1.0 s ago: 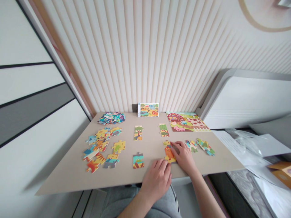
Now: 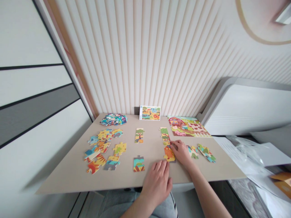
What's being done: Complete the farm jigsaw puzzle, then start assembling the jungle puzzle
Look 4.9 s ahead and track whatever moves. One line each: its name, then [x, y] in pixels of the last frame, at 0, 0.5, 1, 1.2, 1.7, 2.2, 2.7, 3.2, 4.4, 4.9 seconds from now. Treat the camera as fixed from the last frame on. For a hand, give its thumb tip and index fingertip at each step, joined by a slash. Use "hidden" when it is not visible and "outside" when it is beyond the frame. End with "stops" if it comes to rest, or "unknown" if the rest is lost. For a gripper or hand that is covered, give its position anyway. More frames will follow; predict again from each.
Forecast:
left hand: [172, 178]/[171, 162] [174, 177]/[170, 161] [174, 178]/[171, 161] [174, 178]/[171, 161] [174, 178]/[171, 162] [174, 178]/[171, 161] [174, 178]/[170, 162] [174, 178]/[171, 162] [134, 173]/[140, 166] [134, 171]/[139, 162]

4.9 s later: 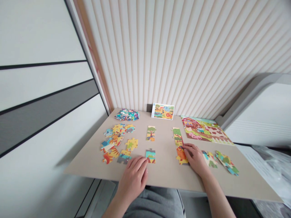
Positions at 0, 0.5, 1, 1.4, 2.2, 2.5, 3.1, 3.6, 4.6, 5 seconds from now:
teal corner puzzle piece: [151, 156] [149, 158] [150, 158] [150, 158] [150, 158] [150, 158] [150, 158] [153, 162] [151, 162] [151, 163]
gray, blue and yellow edge puzzle piece: [124, 156] [124, 156] [124, 156] [126, 158] [152, 143] [151, 145] [150, 144] [150, 146] [150, 143] [150, 143]
left hand: [145, 170]/[150, 161] [144, 170]/[149, 160] [134, 168]/[139, 158] [124, 162]/[127, 149] [150, 150]/[149, 135] [148, 157]/[145, 148] [150, 165]/[147, 153] [150, 169]/[149, 160] [143, 149]/[147, 144] [143, 148]/[148, 145]
right hand: [186, 150]/[182, 147] [186, 150]/[182, 147] [186, 150]/[182, 147] [186, 150]/[182, 147] [154, 142]/[152, 138] [154, 143]/[152, 140] [153, 144]/[152, 142] [153, 144]/[151, 142] [153, 145]/[151, 141] [153, 171]/[151, 156]

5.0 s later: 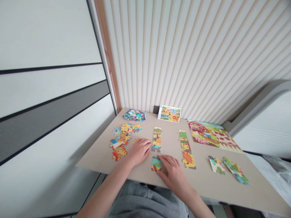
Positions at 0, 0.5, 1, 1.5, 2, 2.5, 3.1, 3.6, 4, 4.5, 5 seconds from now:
teal corner puzzle piece: [157, 163] [155, 156] stops
left hand: [150, 148]/[155, 145] [150, 148]/[155, 145] [151, 153]/[156, 145] [151, 153]/[156, 145] [151, 152]/[155, 145] [151, 152]/[155, 145] [152, 153]/[156, 145] [150, 152]/[156, 145] [150, 152]/[156, 144] [143, 140]/[147, 135] [140, 133]/[140, 126]
right hand: [160, 171]/[158, 157] [157, 162]/[155, 157] [158, 163]/[154, 158] [162, 162]/[159, 156] [182, 160]/[182, 155] [183, 161]/[181, 156] [184, 161]/[181, 156] [183, 162]/[182, 156] [186, 159]/[183, 154] [196, 156]/[193, 154] [196, 156]/[191, 154]

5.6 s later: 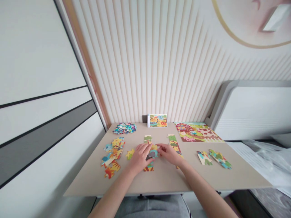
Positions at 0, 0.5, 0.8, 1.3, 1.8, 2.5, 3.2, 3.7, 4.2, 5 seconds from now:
left hand: [153, 158]/[153, 144] [145, 154]/[147, 148] [144, 154]/[148, 149] [144, 155]/[148, 150] [144, 155]/[148, 150] [145, 155]/[148, 150] [144, 155]/[147, 151] [144, 155]/[147, 151] [144, 155]/[147, 151] [120, 157]/[117, 149]
right hand: [159, 150]/[156, 146] [162, 149]/[158, 147] [162, 152]/[159, 150] [160, 151]/[160, 150] [156, 156]/[155, 151] [159, 154]/[156, 148] [175, 148]/[172, 145] [170, 147]/[167, 145] stops

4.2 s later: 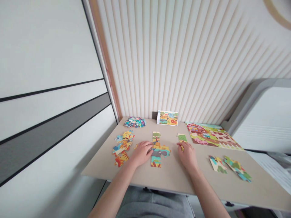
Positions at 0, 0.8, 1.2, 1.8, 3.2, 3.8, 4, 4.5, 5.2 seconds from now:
orange and yellow animal puzzle piece: [126, 145] [126, 145] [142, 143] [167, 148] [161, 144] [163, 144] stops
cream and green puzzle piece: [218, 164] [218, 164] [218, 164] [218, 164] [218, 164] [218, 164] [218, 164] [216, 163] [207, 164]
left hand: [152, 151]/[155, 147] [129, 148]/[127, 141] [143, 147]/[141, 135] [156, 155]/[158, 151] stops
right hand: [181, 147]/[177, 145] [179, 147]/[175, 146] [173, 148]/[170, 147] [171, 144]/[168, 143] [162, 144]/[160, 142] [168, 146]/[165, 142] [179, 154]/[174, 149] [212, 165]/[221, 161] [207, 170]/[208, 160]

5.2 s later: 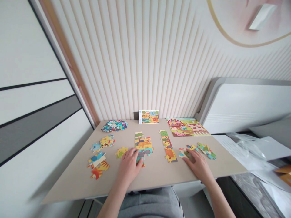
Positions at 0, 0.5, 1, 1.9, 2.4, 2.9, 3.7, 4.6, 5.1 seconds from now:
green and yellow foliage puzzle piece: [204, 148] [204, 148] [204, 148] [204, 148] [202, 147] [202, 147] [167, 156] [169, 159] [194, 149]
left hand: [140, 158]/[140, 151] [140, 158]/[141, 152] [140, 158]/[141, 151] [140, 158]/[141, 152] [140, 158]/[142, 152] [137, 158]/[141, 151] [132, 158]/[139, 150] [127, 157]/[123, 150] [122, 160]/[124, 151]
right hand: [185, 158]/[186, 149] [185, 158]/[185, 153] [185, 158]/[185, 153] [199, 153]/[201, 149] [198, 146]/[205, 143] [200, 147]/[207, 143] [173, 163]/[171, 150] [175, 166]/[170, 155] [196, 154]/[195, 144]

